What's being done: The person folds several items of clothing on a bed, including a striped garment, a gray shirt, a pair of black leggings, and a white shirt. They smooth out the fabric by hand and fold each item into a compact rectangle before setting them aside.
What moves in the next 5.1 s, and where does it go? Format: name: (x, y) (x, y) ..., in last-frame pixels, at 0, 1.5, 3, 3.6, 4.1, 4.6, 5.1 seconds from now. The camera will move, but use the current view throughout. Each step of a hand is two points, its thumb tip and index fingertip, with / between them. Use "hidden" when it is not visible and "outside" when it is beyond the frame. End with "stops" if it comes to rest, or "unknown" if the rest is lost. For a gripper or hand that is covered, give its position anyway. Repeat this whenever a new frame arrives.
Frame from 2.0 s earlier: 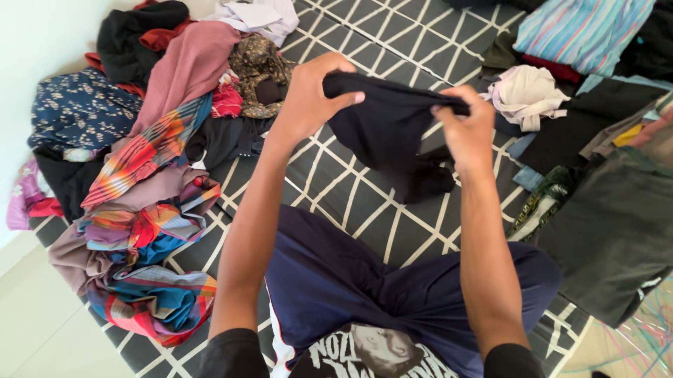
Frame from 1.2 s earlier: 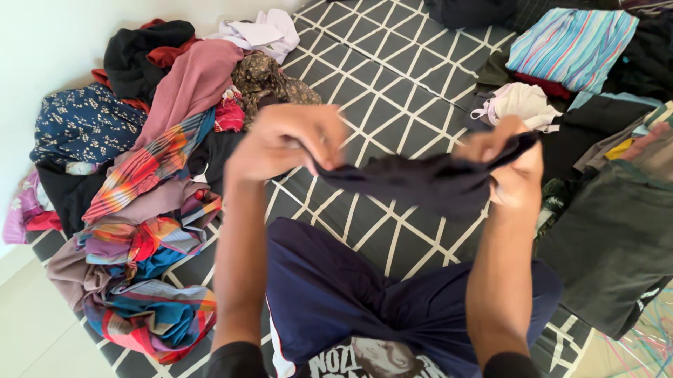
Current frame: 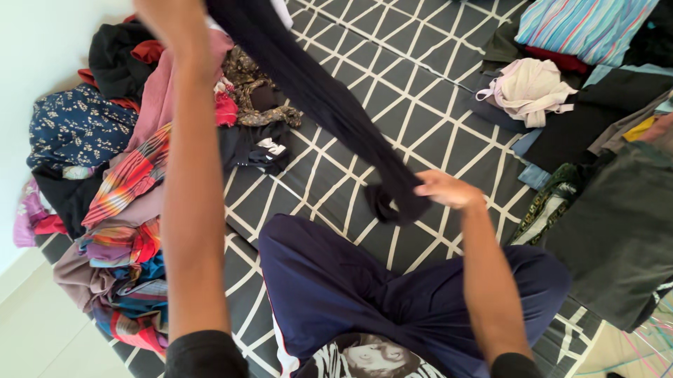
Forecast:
black leggings: (321, 100) (331, 179) (332, 188) (341, 173) (330, 176) (327, 183) (331, 187)
left hand: outside (273, 171)/(258, 173) (265, 160)/(248, 163) (282, 167)/(278, 159) (278, 139)/(253, 122) (260, 184)/(250, 171) (264, 207)/(265, 202)
right hand: (420, 188)/(410, 180) (430, 162)/(433, 151) (520, 158)/(526, 150) (476, 171)/(481, 170) (479, 148)/(484, 137) (411, 238)/(418, 233) (403, 244)/(400, 226)

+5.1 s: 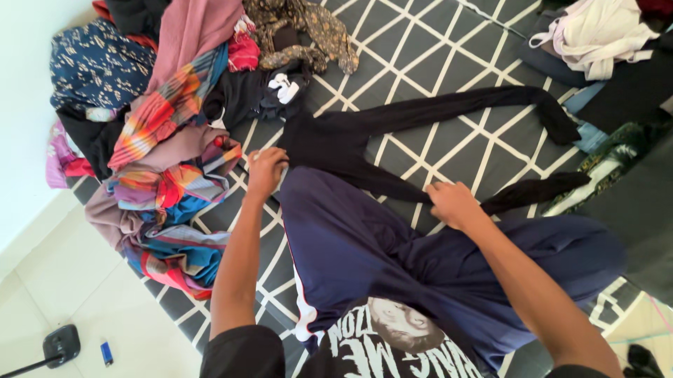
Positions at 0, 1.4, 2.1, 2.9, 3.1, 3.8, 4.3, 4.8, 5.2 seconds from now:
black leggings: (357, 147) (351, 132) (361, 153) (413, 158) (406, 160) (401, 142) (399, 140) (400, 146) (397, 149)
left hand: (285, 165)/(286, 160) (274, 148)/(275, 140) (260, 146)/(259, 141) (252, 143)/(252, 141) (243, 138)/(242, 137) (254, 145)/(241, 160) (254, 143)/(245, 139) (255, 148)/(245, 149) (246, 147)/(246, 149)
right hand: (433, 213)/(431, 193) (346, 182)/(344, 167) (411, 208)/(416, 199) (592, 184)/(585, 183) (590, 181)/(593, 180) (570, 123)/(580, 129) (573, 114)/(590, 114) (572, 120)/(598, 125) (579, 114)/(586, 117)

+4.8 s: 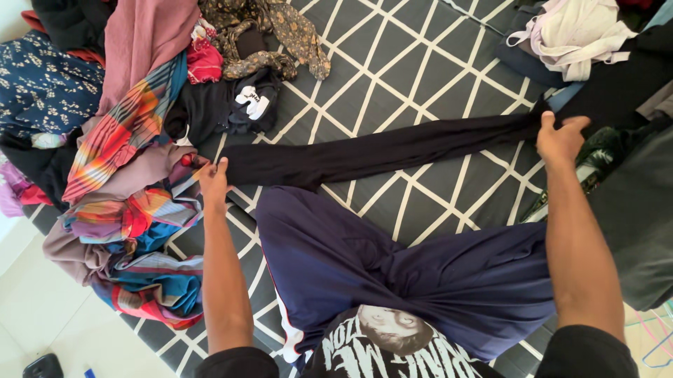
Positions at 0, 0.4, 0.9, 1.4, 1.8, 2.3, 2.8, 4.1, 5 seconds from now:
black leggings: (379, 150) (375, 155) (397, 152) (374, 160) (377, 158) (377, 145) (385, 135) (378, 121) (415, 149)
left hand: (226, 161)/(217, 162) (216, 162)/(216, 163) (210, 165)/(211, 168) (224, 166)/(209, 184) (221, 169)/(210, 167) (222, 169)/(215, 170) (318, 116)/(311, 114) (368, 99)/(362, 92) (376, 171)/(381, 179)
right hand: (548, 115)/(574, 119) (555, 110)/(562, 112) (590, 95)/(601, 97) (541, 123)/(573, 129) (541, 112)/(563, 109) (324, 156)/(325, 133) (415, 127)/(413, 123) (455, 133)/(452, 132) (403, 161)/(405, 161)

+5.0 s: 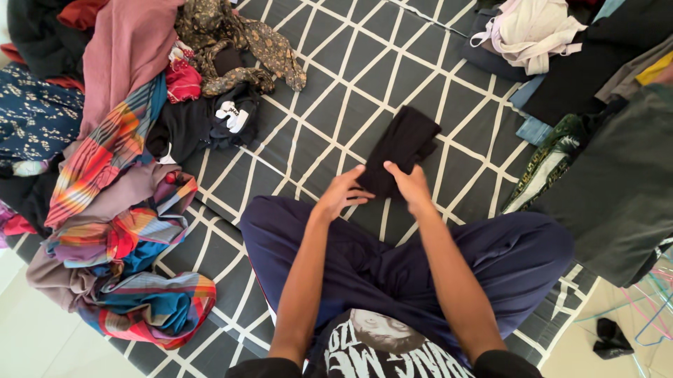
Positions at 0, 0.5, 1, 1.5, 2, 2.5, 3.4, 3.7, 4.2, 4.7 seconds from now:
black leggings: (400, 149) (406, 164) (396, 160) (487, 133) (539, 53) outside outside hidden hidden hidden
dusty pink garment: (124, 58) (124, 58) (124, 58) (124, 58) (124, 58) (124, 58) (124, 58) (124, 58) (187, 68) (228, 127)
multicolored plaid cloth: (110, 233) (110, 233) (110, 233) (110, 233) (110, 233) (110, 233) (110, 233) (110, 233) (131, 225) (114, 267)
mauve garment: (121, 194) (121, 194) (121, 194) (121, 194) (121, 194) (121, 194) (121, 194) (121, 194) (76, 271) (90, 316)
left hand: (365, 171)/(370, 179) (373, 177)/(373, 184) (387, 159)/(390, 161) (470, 132)/(473, 117) (522, 49)/(524, 25) (479, 49)/(471, 25) (317, 165)/(320, 156) (108, 123)/(51, 104) (216, 162)/(196, 142) (178, 225)/(104, 230)
right hand: (390, 161)/(391, 162) (408, 174)/(424, 186) (400, 157)/(403, 151) (498, 135)/(513, 109) (554, 49)/(584, 19) (519, 52)/(551, 24) (347, 166)/(345, 145) (275, 149)/(268, 141) (150, 74)/(132, 12) (218, 130)/(208, 118)

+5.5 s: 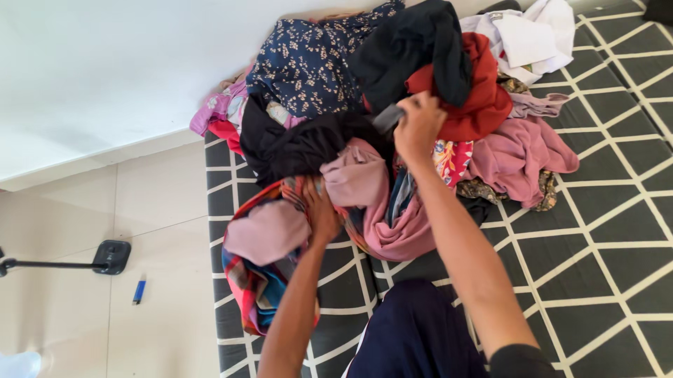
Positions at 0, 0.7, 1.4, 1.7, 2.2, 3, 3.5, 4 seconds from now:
white collared shirt: (526, 37) (526, 37) (526, 37) (526, 37) (526, 37) (528, 154) outside outside
dusty pink garment: (463, 184) (463, 184) (408, 156) (380, 224) (378, 205) (375, 190) (359, 165) (359, 165)
multicolored plaid cloth: (284, 231) (267, 240) (279, 256) stops
brown floral garment: (520, 194) (520, 194) (499, 110) (381, 57) (391, 54) (437, 62) stops
black garment with white logo: (475, 210) (475, 210) (485, 167) (458, 151) stops
plain black garment: (415, 47) (519, 104) (379, 52) hidden hidden hidden hidden hidden
rust red garment: (471, 94) (437, 85) hidden hidden hidden hidden hidden hidden
gray garment: (389, 118) (392, 162) (355, 156) (362, 166) (372, 181) stops
red patterned garment: (450, 160) (450, 160) (434, 28) outside (318, 17) stops
left hand: (345, 206)/(316, 173) (338, 179)/(311, 155) (384, 179)/(330, 148) (350, 118)/(294, 83) (346, 79)/(310, 50) (345, 99)/(319, 76) (657, 316)/outside outside
right hand: (406, 119)/(402, 107) (453, 158)/(452, 152) (371, 140)/(388, 117) (339, 180)/(329, 167) (502, 106)/(494, 111) (562, 216)/(553, 217) outside unknown

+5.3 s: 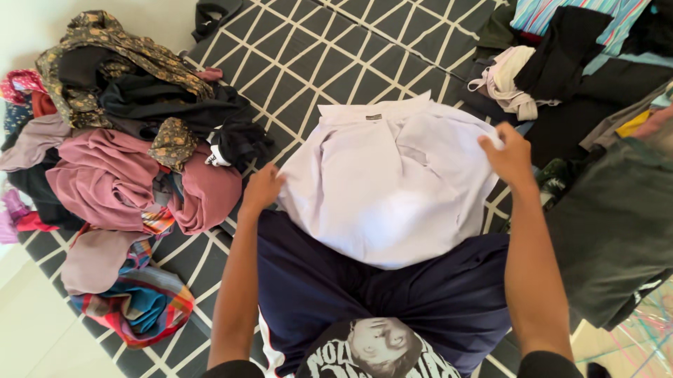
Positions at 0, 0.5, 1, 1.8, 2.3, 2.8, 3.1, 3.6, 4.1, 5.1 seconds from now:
white collared shirt: (387, 184) (384, 201) (380, 180) (405, 191) (406, 196) (407, 191) (407, 187) (409, 185) (402, 190) (395, 190)
left hand: (289, 181)/(279, 180) (340, 188)/(347, 186) (352, 158)/(337, 160) (382, 163)/(382, 161) (375, 167)/(376, 162) (377, 168)/(378, 165) (378, 169)/(378, 164) (376, 169)/(376, 166) (376, 173)/(381, 170) (375, 173)/(373, 168)
right hand: (478, 146)/(491, 139) (408, 193)/(412, 194) (373, 172)/(384, 163) (389, 162)/(393, 163) (381, 167)/(385, 165) (382, 172)/(385, 169) (385, 170)/(386, 166) (384, 171)/(384, 168) (386, 173)/(388, 171) (382, 173)/(379, 172)

